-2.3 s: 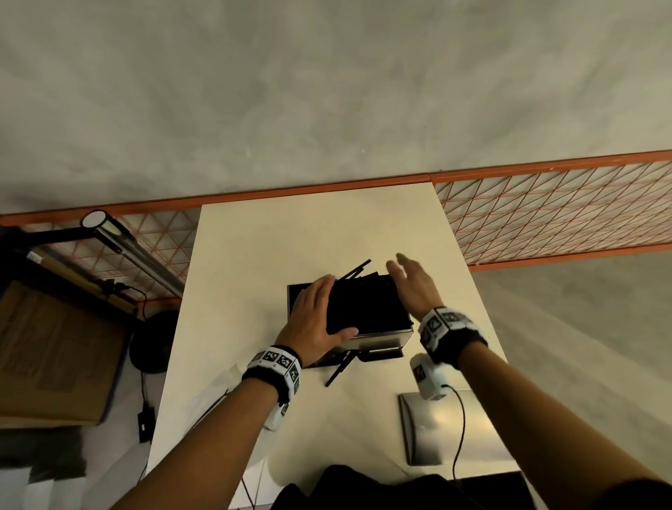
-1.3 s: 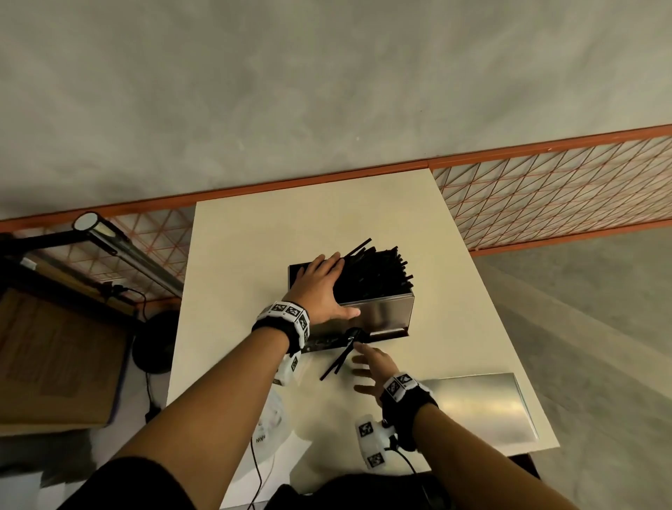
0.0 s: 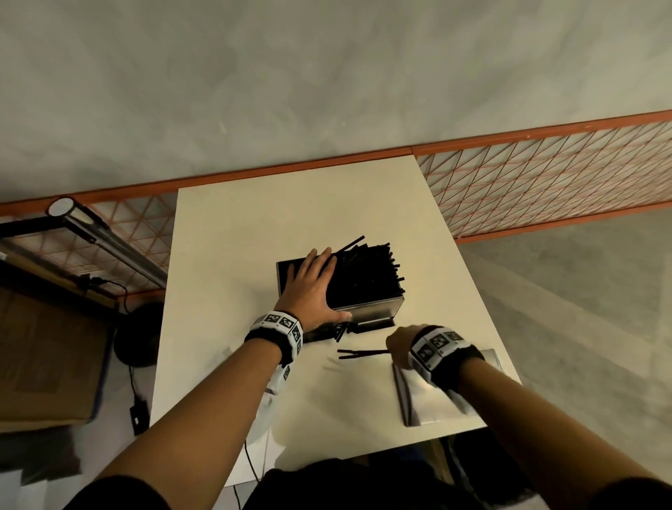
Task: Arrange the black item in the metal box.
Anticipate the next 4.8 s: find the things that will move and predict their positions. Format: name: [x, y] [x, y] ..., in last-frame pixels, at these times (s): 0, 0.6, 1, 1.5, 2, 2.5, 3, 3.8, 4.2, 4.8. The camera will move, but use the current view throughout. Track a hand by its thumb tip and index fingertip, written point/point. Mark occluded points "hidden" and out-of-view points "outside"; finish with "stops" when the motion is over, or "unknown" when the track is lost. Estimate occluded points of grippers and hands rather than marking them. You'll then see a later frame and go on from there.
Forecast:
large bundle of black straws: [359, 277] [338, 282] [358, 276] [360, 275] [355, 274] [347, 271] stops
pair of black straws: [370, 353] [371, 249] hidden hidden hidden hidden hidden hidden hidden hidden
left hand: [352, 313]/[334, 256] [342, 290]/[328, 257] [340, 289]/[326, 258] [369, 303]/[340, 254] [350, 300]/[336, 257] [330, 283]/[324, 256] [340, 287]/[330, 258] [339, 289]/[331, 260] [339, 291]/[330, 260] [352, 287]/[335, 254]
right hand: [398, 354]/[399, 355] [345, 267]/[350, 268] [385, 227]/[389, 218] [393, 255]/[391, 245] [386, 292]/[384, 279] [373, 290]/[372, 266] [356, 292]/[358, 273] [356, 302]/[354, 283] [357, 300]/[355, 276] [351, 297]/[346, 275]

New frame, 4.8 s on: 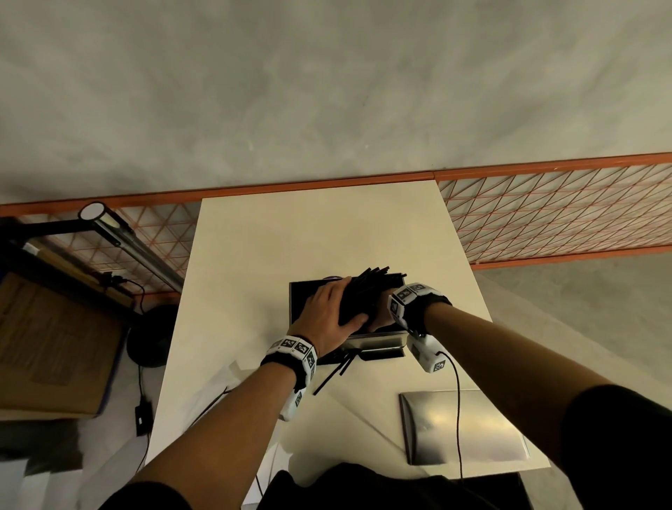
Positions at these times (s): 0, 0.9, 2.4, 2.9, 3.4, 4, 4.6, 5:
large bundle of black straws: [361, 298] [362, 299] [373, 301] [374, 304] [376, 289] [377, 304] [376, 303] [365, 302]
left hand: [363, 314]/[349, 278] [373, 330]/[351, 279] [382, 339]/[356, 276] [386, 338]/[360, 277] [378, 318]/[360, 262] [365, 325]/[361, 281] [362, 322]/[374, 280] [360, 326]/[344, 272]
right hand: [362, 324]/[359, 300] [366, 323]/[367, 293] [395, 326]/[391, 312] [389, 330]/[385, 316] [397, 308]/[390, 305] [407, 290]/[403, 290] [422, 280]/[412, 274] [403, 276]/[402, 265]

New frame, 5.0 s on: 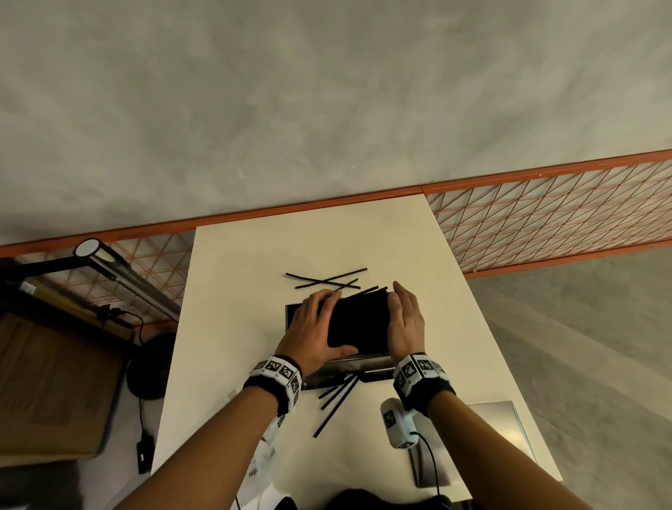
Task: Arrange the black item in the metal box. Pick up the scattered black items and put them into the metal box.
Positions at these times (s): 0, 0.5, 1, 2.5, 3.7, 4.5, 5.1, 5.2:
large bundle of black straws: [359, 322] [360, 329] [335, 328] [335, 331] [344, 329] [343, 329] [330, 332] [329, 334]
few black straws: [328, 281] [328, 281] [330, 278] [361, 244] hidden hidden hidden hidden
single black straw: hidden hidden hidden hidden [331, 291] [331, 291] [344, 294] [343, 295]
left hand: [357, 346]/[337, 292] [372, 348]/[370, 303] [310, 278]/[307, 263] [340, 254]/[336, 264] [352, 366]/[345, 317] [325, 294]/[321, 286] [318, 290]/[328, 278] [317, 296]/[325, 281]
right hand: [395, 293]/[394, 282] [372, 307]/[371, 300] [357, 311]/[361, 294] [364, 304]/[369, 285] [358, 342]/[355, 341] [357, 294]/[363, 297] [348, 309]/[354, 299] [348, 309]/[353, 300]

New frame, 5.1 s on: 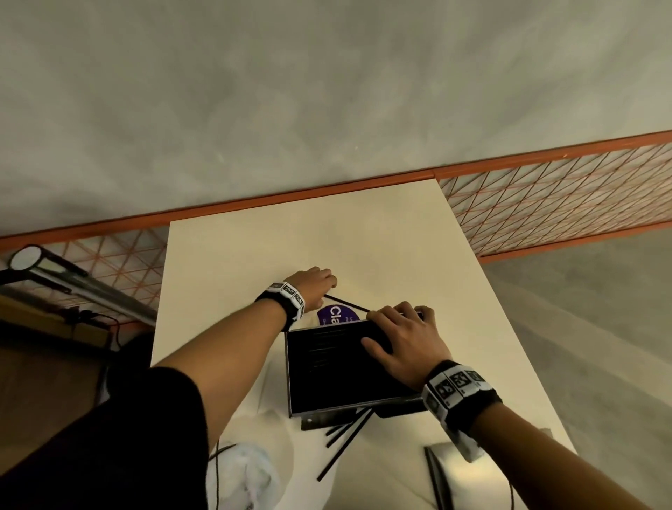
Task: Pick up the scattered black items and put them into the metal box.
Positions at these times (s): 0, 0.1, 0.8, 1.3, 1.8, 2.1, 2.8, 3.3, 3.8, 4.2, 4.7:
large bundle of black straws: [342, 366] [341, 369] [350, 367] [369, 362] [372, 363] [369, 333] [368, 326] [368, 336] [367, 364] [371, 363] [379, 359]
single black straw: [351, 305] [350, 305] [368, 260] hidden hidden hidden hidden hidden hidden hidden hidden
small bunch of black straws: [346, 437] [346, 437] [346, 437] [346, 437] [346, 437] [346, 437] [342, 455] [382, 455] [421, 328] [396, 334] hidden
left hand: [319, 299]/[331, 284] [318, 305]/[327, 287] [323, 285]/[330, 281] [342, 378]/[344, 365] [369, 410]/[359, 327] [364, 383]/[357, 311] [362, 373]/[355, 308] [365, 387]/[356, 316] [360, 408]/[352, 329] [345, 361]/[353, 344] [384, 383]/[370, 328]
right hand: [365, 338]/[369, 321] [365, 338]/[367, 321] [379, 328]/[374, 319] [420, 329]/[410, 304] [412, 350]/[405, 330] [379, 426]/[376, 443] [342, 437]/[343, 447] [374, 458]/[376, 462] [403, 333]/[396, 339] [407, 327]/[405, 350] [432, 320]/[434, 311]

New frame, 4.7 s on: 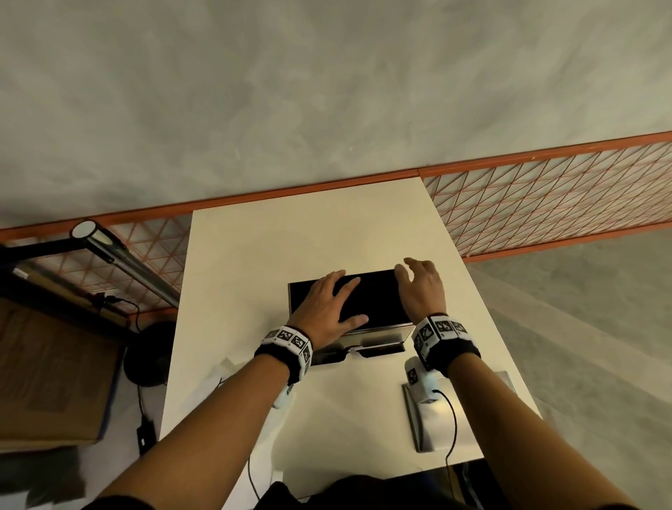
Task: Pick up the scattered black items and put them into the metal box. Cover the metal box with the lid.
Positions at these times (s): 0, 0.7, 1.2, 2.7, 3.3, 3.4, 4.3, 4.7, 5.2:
large bundle of black straws: [361, 300] [356, 277] [355, 279] [357, 282] [359, 286] [360, 291] [360, 304] [359, 302] [353, 301]
left hand: [364, 315]/[355, 278] [350, 306]/[350, 266] [350, 308]/[349, 269] [351, 315]/[351, 274] [353, 323]/[349, 269] [354, 328]/[350, 272] [361, 338]/[345, 282] [363, 327]/[344, 283] [372, 337]/[352, 305]
right hand: [400, 266]/[404, 264] [353, 330]/[348, 343] [333, 341]/[336, 348] [348, 343]/[346, 345] [340, 350]/[352, 350] [342, 351]/[346, 351] [350, 355]/[344, 360] [400, 298]/[391, 299] [367, 302]/[371, 308]

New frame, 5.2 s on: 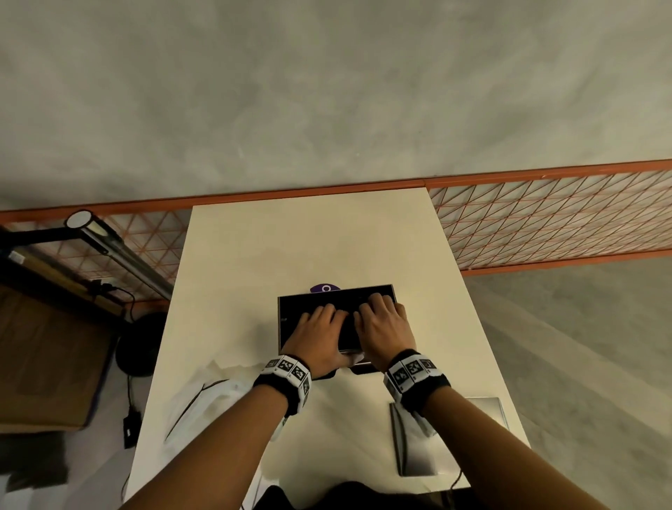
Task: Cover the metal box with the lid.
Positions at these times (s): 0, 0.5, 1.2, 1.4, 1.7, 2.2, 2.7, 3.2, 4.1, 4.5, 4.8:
large bundle of black straws: [345, 315] [345, 328] [347, 343] [348, 345] [345, 342] [346, 361] [346, 361] [346, 362] [347, 352] [348, 334] [346, 335]
left hand: [361, 355]/[344, 318] [364, 364]/[343, 306] [365, 378]/[344, 342] [364, 379]/[347, 332] [364, 373]/[342, 327] [359, 378]/[338, 335] [357, 380]/[341, 334] [355, 383]/[336, 339] [359, 381]/[340, 325] [365, 367]/[349, 321] [360, 367]/[345, 318]
right hand: [359, 318]/[364, 324] [355, 343]/[360, 335] [352, 330]/[357, 322] [351, 332]/[354, 327] [353, 333]/[355, 331] [334, 331]/[327, 310] [335, 330]/[332, 319] [333, 331]/[326, 315] [343, 331]/[344, 324] [355, 306]/[361, 317] [366, 308]/[367, 317]

